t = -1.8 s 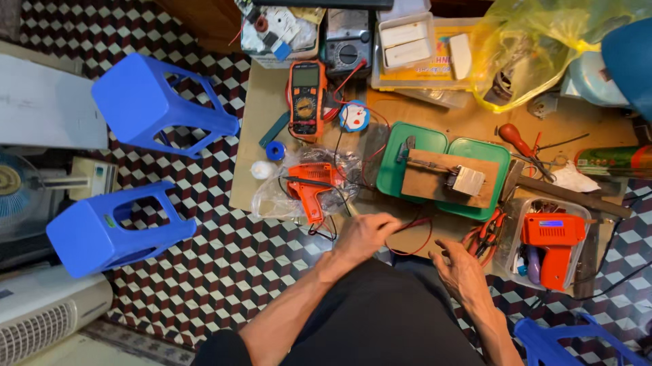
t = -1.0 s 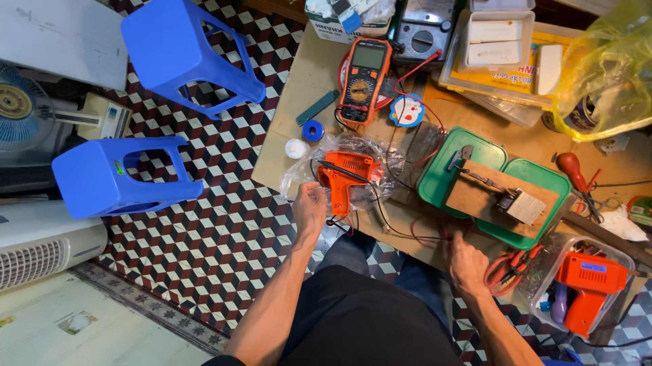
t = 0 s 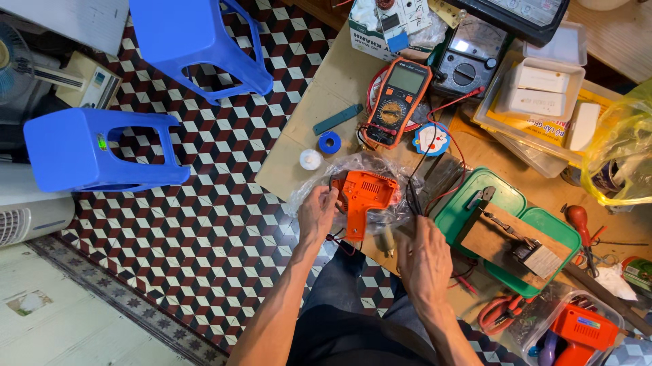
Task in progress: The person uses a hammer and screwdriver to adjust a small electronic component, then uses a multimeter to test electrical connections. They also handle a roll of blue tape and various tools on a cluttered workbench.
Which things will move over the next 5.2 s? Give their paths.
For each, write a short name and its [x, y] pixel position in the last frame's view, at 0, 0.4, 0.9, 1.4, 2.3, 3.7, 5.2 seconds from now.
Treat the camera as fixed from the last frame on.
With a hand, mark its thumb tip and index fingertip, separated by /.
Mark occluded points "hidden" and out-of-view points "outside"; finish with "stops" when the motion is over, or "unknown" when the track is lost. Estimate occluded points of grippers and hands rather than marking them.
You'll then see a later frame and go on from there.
orange soldering gun casing half: [364, 197] [379, 197] [417, 176] [430, 169] stops
clear plastic bag with orange parts: [336, 189] [339, 196] [355, 191] [367, 192] [374, 190] [381, 191] [381, 191]
black power cord with switch and wires: hidden [345, 169] [367, 202] [387, 193] [445, 190] [625, 322] outside
left hand: [335, 191]/[333, 191] [333, 184]/[334, 178] [357, 216]/[355, 207] [346, 222]/[344, 211] [374, 219]/[370, 202] [545, 255]/[579, 278] outside
right hand: [398, 235]/[416, 220] [372, 232]/[387, 214] [403, 204]/[427, 191] [405, 210]/[410, 201] [424, 202]/[410, 195] outside/[596, 339] outside

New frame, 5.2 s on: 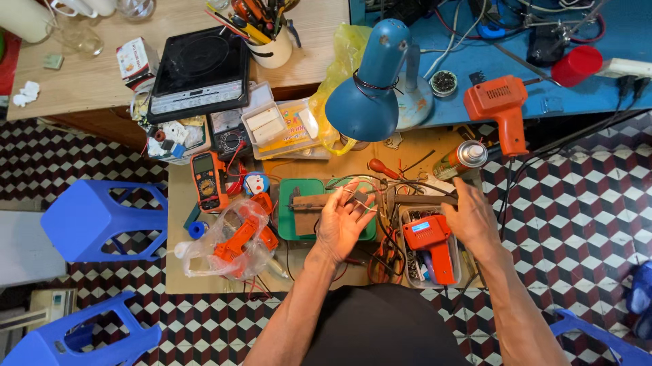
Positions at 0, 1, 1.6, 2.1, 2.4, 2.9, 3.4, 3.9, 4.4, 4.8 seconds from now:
black power cord with switch and wires: [357, 203] [360, 194] [323, 193] [282, 204] [277, 217] [272, 231] [268, 217] [300, 200] [313, 208] [310, 207]
left hand: [340, 188]/[357, 181] [354, 182]/[369, 176] [277, 179]/[286, 166] [192, 239]/[199, 224] [249, 240]/[238, 227] [249, 226]/[256, 225] [255, 223]/[274, 223] [303, 201]/[311, 191] [304, 203]/[316, 198] [306, 200]/[316, 202]
right hand: [446, 199]/[455, 178] [375, 195]/[380, 177] [375, 192]/[380, 175] [340, 210]/[343, 195] [305, 228]/[305, 209] [298, 242]/[297, 223] [287, 236]/[292, 219] [309, 226]/[318, 206] [327, 186]/[318, 192] [308, 193]/[305, 194]

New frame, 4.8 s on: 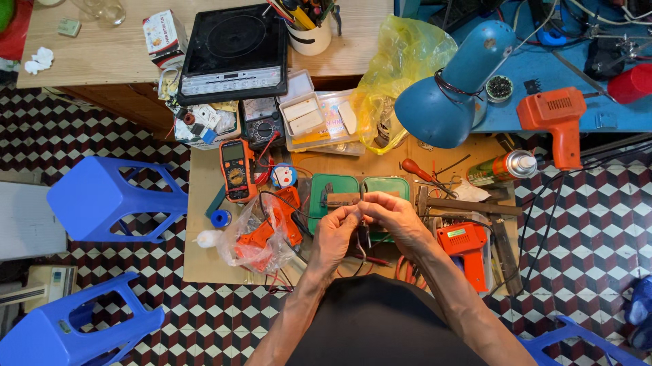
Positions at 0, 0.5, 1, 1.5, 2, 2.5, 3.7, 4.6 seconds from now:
black power cord with switch and wires: [363, 219] [363, 209] [349, 217] [351, 205] [336, 208] [339, 207] [356, 258] [353, 255]
left hand: [359, 211]/[368, 213] [361, 212]/[363, 212] [346, 212]/[354, 207] [348, 213]/[353, 212] [326, 205]/[330, 204] [332, 222]/[331, 220] [342, 233]/[352, 229] [343, 228]/[340, 225]
right hand: [363, 204]/[356, 203] [371, 202]/[366, 213] [382, 195]/[374, 203] [234, 236]/[229, 222] [407, 205]/[389, 211] [364, 216]/[355, 207] [368, 255]/[356, 252] [370, 246]/[356, 246]

